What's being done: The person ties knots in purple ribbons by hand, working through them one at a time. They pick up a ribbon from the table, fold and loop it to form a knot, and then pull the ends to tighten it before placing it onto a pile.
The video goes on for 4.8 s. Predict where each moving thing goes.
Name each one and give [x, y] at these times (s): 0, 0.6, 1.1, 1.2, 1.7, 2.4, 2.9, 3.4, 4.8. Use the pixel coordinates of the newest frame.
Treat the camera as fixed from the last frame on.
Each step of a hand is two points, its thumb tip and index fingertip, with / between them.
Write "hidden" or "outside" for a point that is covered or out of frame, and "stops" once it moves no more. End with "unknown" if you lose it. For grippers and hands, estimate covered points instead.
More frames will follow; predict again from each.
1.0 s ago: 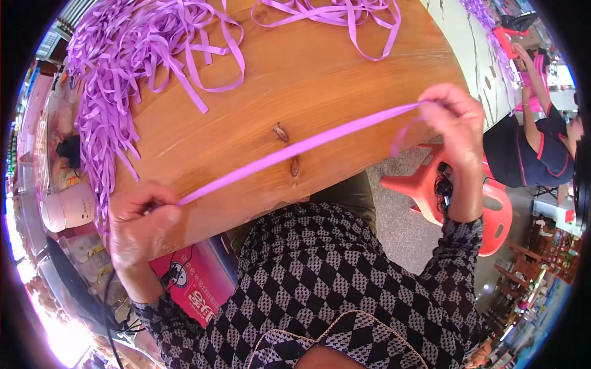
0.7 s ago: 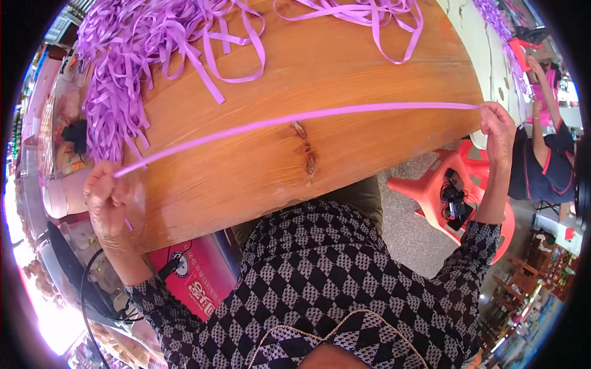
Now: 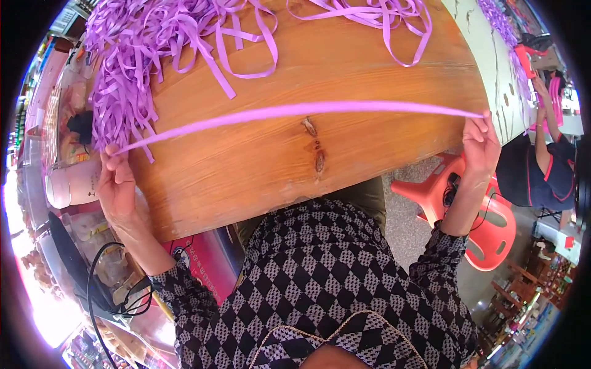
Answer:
purple ribbon with clasp ends: [305, 109] [286, 135] [268, 136] [269, 136] [278, 143] [294, 153] [310, 118] [311, 117] [319, 125]
left hand: [102, 156]/[105, 147] [192, 150]/[194, 123] [242, 171]/[249, 158] [242, 172]/[247, 163] [102, 159]/[112, 153] [111, 163]/[114, 162] [290, 205]/[289, 192] [302, 202]/[300, 190] [300, 199]/[293, 190]
right hand: [491, 115]/[485, 102] [375, 136]/[369, 106] [335, 156]/[330, 149] [336, 149]/[332, 148] [471, 113]/[464, 111] [486, 127]/[484, 126] [323, 201]/[323, 192] [330, 197]/[324, 194] [310, 195]/[319, 187]

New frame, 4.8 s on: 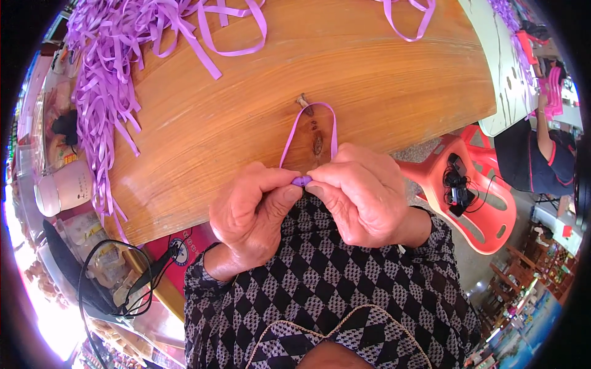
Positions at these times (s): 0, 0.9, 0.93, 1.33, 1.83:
purple ribbon with clasp ends: [316, 103] [317, 111] [316, 111] [323, 109] outside
left hand: [298, 187]/[290, 177] [282, 172]/[291, 167] [283, 171]/[291, 168] [289, 166]/[295, 163] [262, 141]/[250, 109]
right hand: [309, 183]/[319, 174] [307, 175]/[313, 167] [305, 175]/[312, 168] [302, 170]/[311, 170] unknown

